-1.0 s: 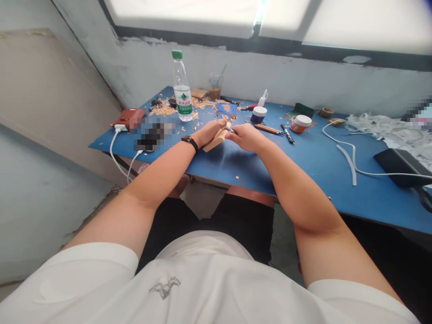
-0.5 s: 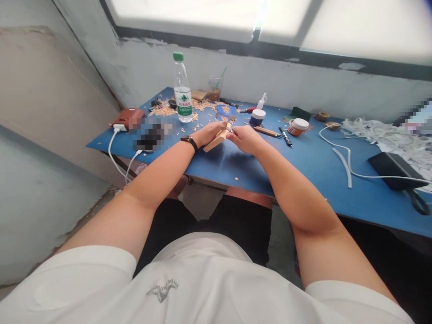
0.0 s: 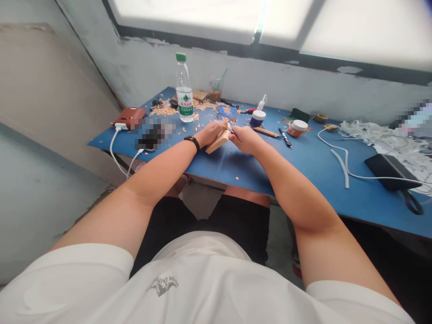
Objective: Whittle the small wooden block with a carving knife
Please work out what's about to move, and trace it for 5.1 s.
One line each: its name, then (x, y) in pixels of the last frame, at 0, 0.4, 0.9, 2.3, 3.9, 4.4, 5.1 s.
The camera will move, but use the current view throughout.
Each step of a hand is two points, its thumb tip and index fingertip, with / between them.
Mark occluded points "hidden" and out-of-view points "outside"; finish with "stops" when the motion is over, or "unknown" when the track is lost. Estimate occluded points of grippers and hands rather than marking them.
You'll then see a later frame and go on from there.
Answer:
left hand: (227, 123)/(221, 133) (228, 121)/(221, 133) (231, 127)/(225, 134) (233, 124)/(226, 134) (232, 120)/(224, 130) (227, 112)/(229, 132) (228, 116)/(222, 133)
right hand: (227, 135)/(229, 138) (228, 134)/(231, 140) (221, 139)/(234, 142) (226, 142)/(232, 145) (222, 140)/(230, 141) (216, 138)/(224, 141) (214, 140)/(222, 140)

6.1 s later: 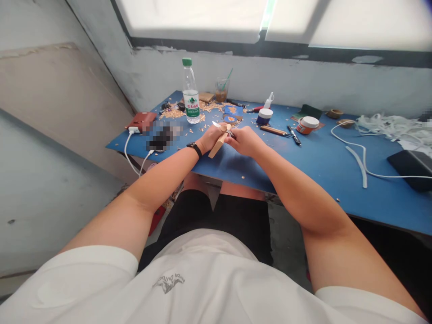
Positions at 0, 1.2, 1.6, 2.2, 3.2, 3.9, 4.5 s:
red-handled carving knife: (228, 132) (234, 132) (236, 136) (238, 134) (238, 139) (237, 134) (239, 138)
right hand: (221, 138)/(227, 141) (224, 140)/(239, 142) (226, 143)/(235, 147) (223, 142)/(238, 145) (230, 145)/(238, 149) (228, 137)/(242, 144) (230, 153)/(240, 149)

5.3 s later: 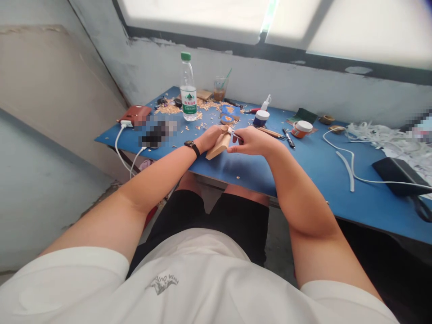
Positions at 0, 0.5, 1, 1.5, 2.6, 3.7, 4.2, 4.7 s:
left hand: (231, 126)/(226, 136) (235, 120)/(227, 132) (230, 113)/(224, 131) (232, 121)/(224, 133) unknown
right hand: (224, 151)/(234, 145) (217, 143)/(230, 143) (218, 139)/(231, 142) (218, 143)/(234, 144) (225, 147)/(237, 142) (230, 155)/(238, 146) (223, 143)/(236, 142) (225, 141)/(234, 139)

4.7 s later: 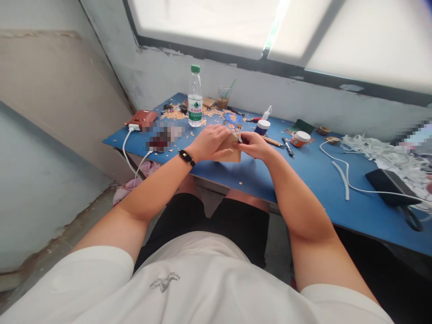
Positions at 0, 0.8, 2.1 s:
smartphone: (163, 140) (170, 134) (165, 124)
left hand: (233, 152)/(232, 136) (180, 148)/(176, 143) (170, 138)/(155, 126)

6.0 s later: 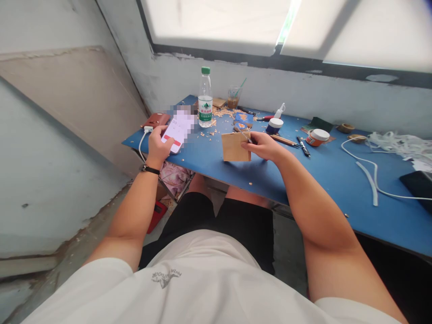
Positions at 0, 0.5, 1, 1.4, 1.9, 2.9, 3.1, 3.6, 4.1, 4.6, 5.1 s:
small wooden block: (236, 148) (236, 148) (235, 148) (234, 147) (233, 147) (242, 140) (239, 136) (232, 134) (235, 133) (234, 134) (232, 137)
red-handled carving knife: (248, 138) (248, 138) (247, 138) (246, 138) (246, 138) (259, 153) (254, 148) (240, 104) (246, 129) (240, 126) (242, 130)
smartphone: (178, 129) (178, 128) (178, 129) (182, 136) (182, 138) (179, 138) stops
right hand: (236, 147)/(243, 143) (234, 147)/(241, 143) (235, 147)/(242, 143) (233, 147)/(239, 142) (232, 146)/(238, 143) (240, 130)/(246, 140) (242, 134)/(247, 137) (238, 116)/(245, 119) (238, 134)/(245, 136) (236, 133)/(244, 137) (235, 131)/(240, 136)

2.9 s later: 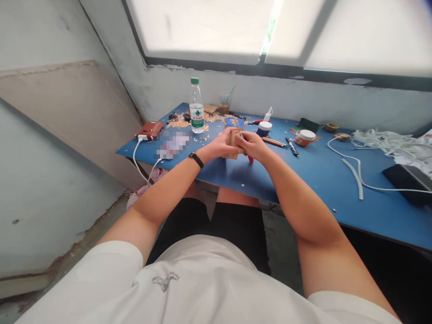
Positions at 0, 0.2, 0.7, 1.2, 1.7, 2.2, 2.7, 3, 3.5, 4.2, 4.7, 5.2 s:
small wooden block: (233, 144) (230, 141) (225, 139) (227, 138) (226, 139) (224, 142) (224, 141) (225, 142) (224, 143) stops
red-handled carving knife: (249, 156) (244, 151) (229, 111) (237, 134) (232, 131) (234, 134) (233, 135) (231, 134) (231, 134) (233, 136) (233, 135) (234, 139)
right hand: (230, 135)/(237, 144) (232, 139)/(238, 141) (228, 122)/(236, 125) (230, 139)/(237, 140) (228, 138)/(236, 141) (227, 136)/(233, 141) (228, 138)/(230, 140) (229, 137)/(232, 140) (229, 137)/(234, 138) (228, 140)/(232, 142) (230, 138)/(236, 140) (229, 141)/(232, 144)

